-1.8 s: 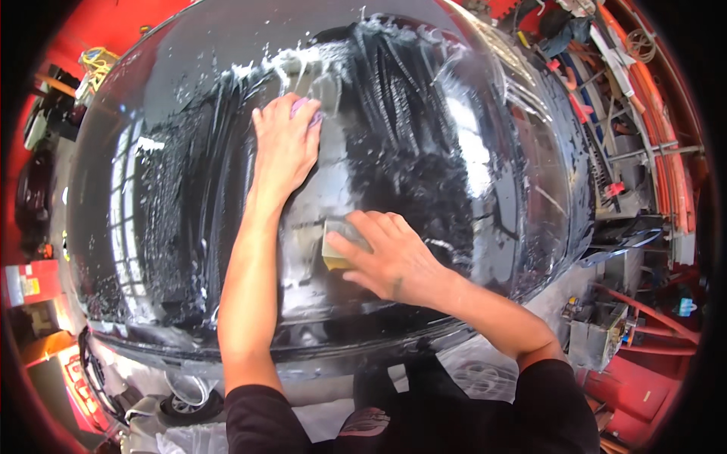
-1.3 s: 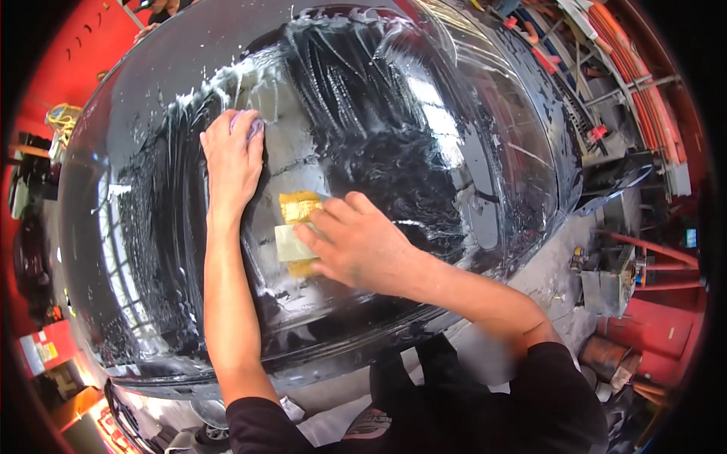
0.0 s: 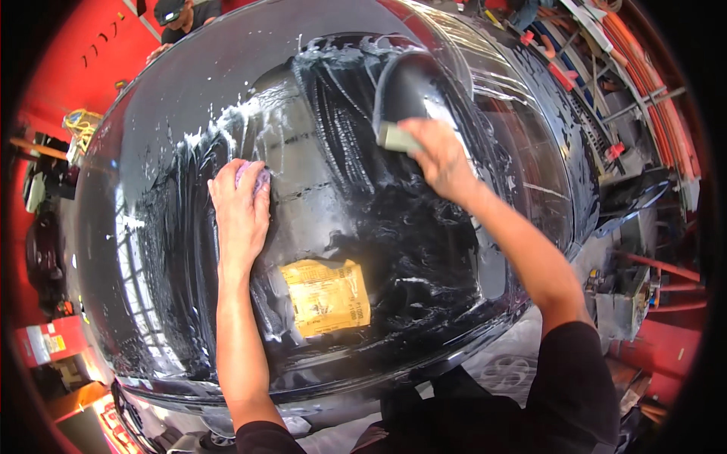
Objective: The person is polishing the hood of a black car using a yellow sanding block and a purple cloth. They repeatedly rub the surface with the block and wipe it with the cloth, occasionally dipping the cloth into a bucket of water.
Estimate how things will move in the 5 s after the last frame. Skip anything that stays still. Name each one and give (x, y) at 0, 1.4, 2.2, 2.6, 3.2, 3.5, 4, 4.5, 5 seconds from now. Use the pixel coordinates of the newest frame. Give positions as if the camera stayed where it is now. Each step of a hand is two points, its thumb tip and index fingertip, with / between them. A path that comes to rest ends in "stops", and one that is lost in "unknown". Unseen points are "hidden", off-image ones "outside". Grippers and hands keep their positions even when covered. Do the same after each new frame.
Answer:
gray-green sanding block: (399, 138) (394, 169) (378, 21) (412, 262) (343, 32) (392, 252) (436, 23) (440, 191) (450, 26)
right hand: (417, 151)/(406, 129) (421, 176)/(397, 156) (376, 32)/(375, 15) (435, 261)/(413, 247) (346, 41)/(337, 23) (414, 251)/(389, 241) (436, 29)/(438, 12) (461, 193)/(442, 178) (447, 35)/(448, 18)

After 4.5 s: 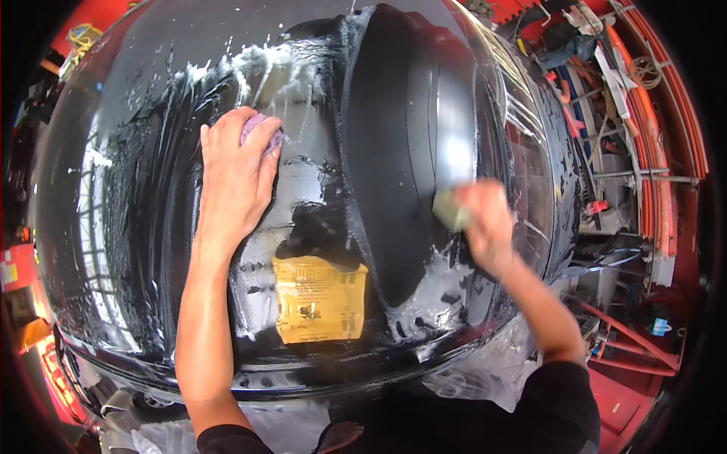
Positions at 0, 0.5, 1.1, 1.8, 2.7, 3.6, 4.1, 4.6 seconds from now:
gray-green sanding block: (452, 209) (498, 48) (468, 294) (453, 306) (406, 363) (375, 375) (417, 348) (465, 273)
yellow sandpaper sheet: (320, 300) (320, 300) (320, 300) (320, 300) (384, 366) (372, 378) (415, 343) (463, 272)
purple cloth: (260, 134) (258, 136) (255, 137) (258, 141) (245, 156) (245, 156) (245, 156) (254, 131)
left hand: (272, 149)/(273, 122) (268, 152)/(271, 124) (264, 152)/(267, 123) (273, 128)/(266, 97) (354, 355)/(355, 334) (359, 386)/(346, 352) (391, 355)/(379, 312) (281, 144)/(262, 113)
right hand: (470, 216)/(459, 197) (492, 55)/(499, 39) (481, 298)/(471, 284) (462, 310)/(461, 277) (401, 376)/(420, 335) (374, 408)/(395, 368) (410, 377)/(429, 339) (455, 291)/(470, 269)

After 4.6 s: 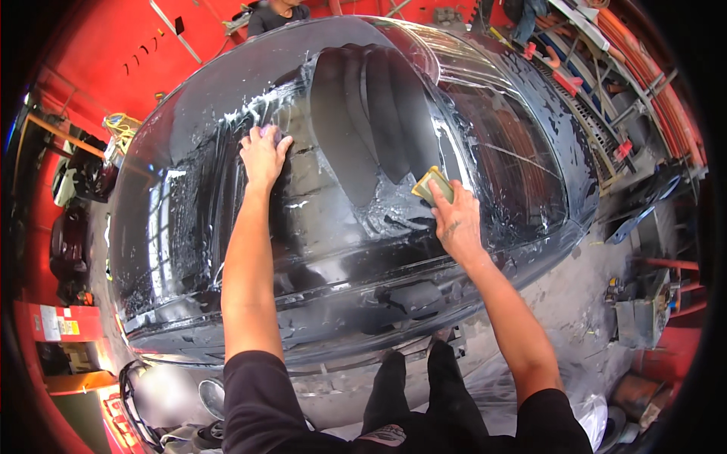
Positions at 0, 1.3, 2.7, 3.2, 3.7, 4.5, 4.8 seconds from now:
gray-green sanding block: (435, 188) (408, 154) (400, 169) (391, 160) (393, 151) (352, 84) (356, 75)
yellow sandpaper sheet: (431, 186) (400, 153) (389, 169) (381, 159) (384, 151) (345, 84) (349, 75)
purple cloth: (270, 136) (284, 143) (284, 147) (280, 148) (281, 149) (282, 145) (291, 138)
left hand: (287, 141)/(273, 127) (301, 152)/(294, 138) (297, 155)/(290, 143) (292, 156)/(287, 144) (291, 157)/(287, 145) (293, 153)/(290, 142) (300, 147)/(297, 135)
right hand: (438, 210)/(434, 181) (426, 165)/(408, 141) (412, 174)/(389, 152) (406, 158)/(383, 137) (405, 145)/(384, 130) (370, 100)/(354, 83) (376, 93)/(356, 77)

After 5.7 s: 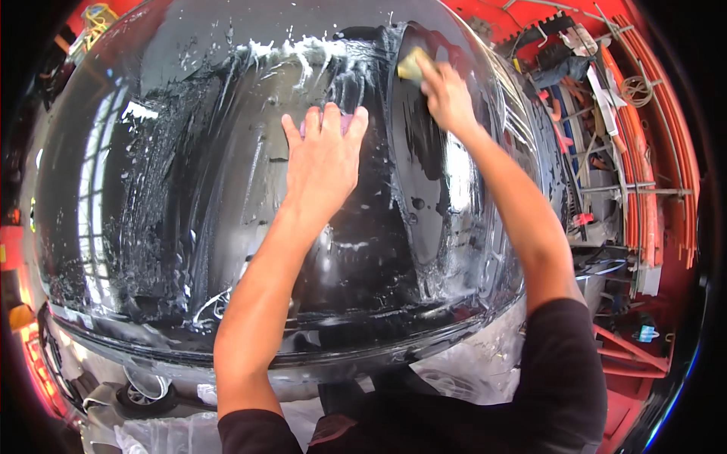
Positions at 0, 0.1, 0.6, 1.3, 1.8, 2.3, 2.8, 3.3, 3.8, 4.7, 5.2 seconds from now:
gray-green sanding block: (417, 65) (405, 53) (386, 64) (400, 110) (404, 92) (397, 65) (404, 50) (408, 42) (430, 56) (455, 86) (452, 68)
yellow sandpaper sheet: (411, 64) (399, 52) (379, 64) (390, 109) (397, 91) (391, 64) (398, 48) (403, 41) (426, 54) (453, 83) (449, 66)
purple cloth: (338, 125) (322, 123) (316, 127) (311, 132) (322, 128) (324, 127) (333, 126) (328, 123) (332, 125) stops
left hand: (345, 140)/(350, 106) (340, 138)/(338, 107) (336, 142)/(330, 123) (341, 144)/(336, 121) (345, 143)/(341, 123) (344, 143)/(342, 123) (348, 142)/(344, 121) (350, 139)/(346, 124) (345, 139)/(343, 122) (334, 144)/(336, 117) (336, 146)/(334, 118)
right hand: (422, 93)/(415, 67) (408, 84)/(404, 59) (398, 90)/(393, 62) (419, 132)/(406, 102) (423, 118)/(410, 90) (409, 94)/(399, 66) (410, 77)/(401, 53) (416, 69)/(410, 44) (431, 80)/(428, 55) (463, 113)/(458, 90) (457, 93)/(452, 70)

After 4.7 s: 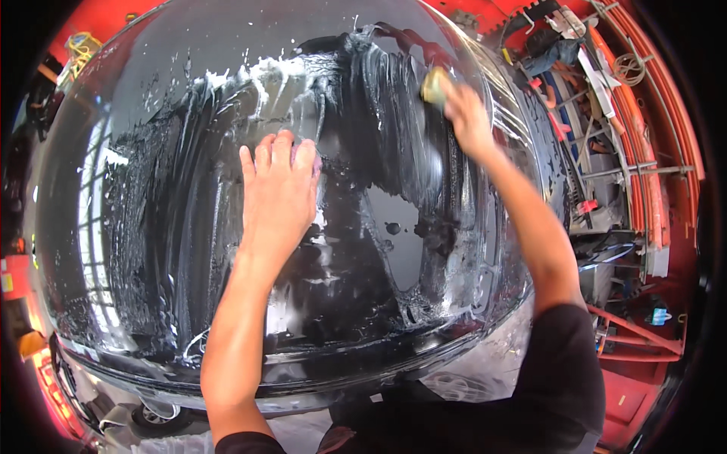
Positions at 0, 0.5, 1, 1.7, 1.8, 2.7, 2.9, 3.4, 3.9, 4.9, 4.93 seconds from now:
gray-green sanding block: (437, 87) (432, 69) (444, 73) (423, 75) (430, 138) (371, 235) (458, 89) (445, 66) (439, 273) (416, 190) (423, 218)
yellow sandpaper sheet: (433, 85) (428, 66) (440, 71) (418, 74) (424, 138) (364, 247) (371, 257) stops
purple cloth: (298, 157) (299, 156) (296, 160) (284, 160) (282, 160) (289, 160) (292, 158) (286, 165) (290, 160) (293, 155) (296, 153)
right hand: (448, 116)/(441, 92) (441, 95)/(433, 71) (454, 97)/(447, 76) (435, 96)/(431, 72) (440, 160)/(434, 134) (375, 251)/(378, 202) (449, 102)/(459, 86) (450, 74)/(456, 61) (454, 275)/(448, 253) (430, 199)/(420, 175) (438, 226)/(426, 203)

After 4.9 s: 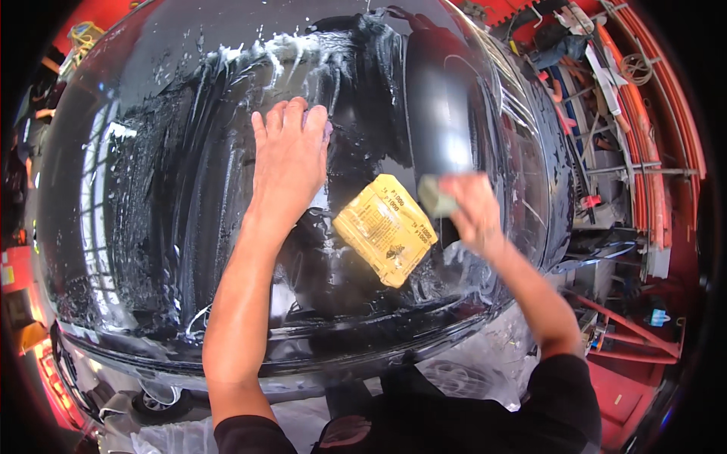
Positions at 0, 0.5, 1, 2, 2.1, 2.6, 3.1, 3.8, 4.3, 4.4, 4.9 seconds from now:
gray-green sanding block: (438, 196) (447, 30) (408, 140) (439, 69) (447, 173) (487, 83) (470, 173) (484, 88) (477, 274) (488, 270) (467, 328)
yellow sandpaper sheet: (385, 229) (385, 229) (385, 229) (385, 229) (385, 229) (385, 229) (385, 229) (385, 229) (385, 229) (385, 229) (372, 262)
purple cloth: (315, 125) (311, 123) (307, 121) (299, 126) (301, 124) (308, 124) (312, 122) (308, 131) (302, 120) (302, 116) (277, 171)
left hand: (317, 138)/(315, 110) (319, 138)/(318, 119) (321, 133)/(323, 110) (313, 138)/(317, 113) (306, 135)/(311, 111) (309, 137)/(314, 113) (311, 133)/(314, 111) (308, 134)/(312, 110) (308, 120)/(310, 98) (306, 117)/(304, 94) (366, 231)/(363, 193)
right hand: (452, 205)/(442, 181) (439, 41)/(443, 25) (425, 155)/(412, 129) (449, 82)/(450, 61) (461, 182)/(451, 162) (491, 94)/(494, 74) (478, 182)/(474, 164) (484, 95)/(488, 81) (481, 286)/(484, 266) (484, 283)/(496, 261) (471, 327)/(469, 308)

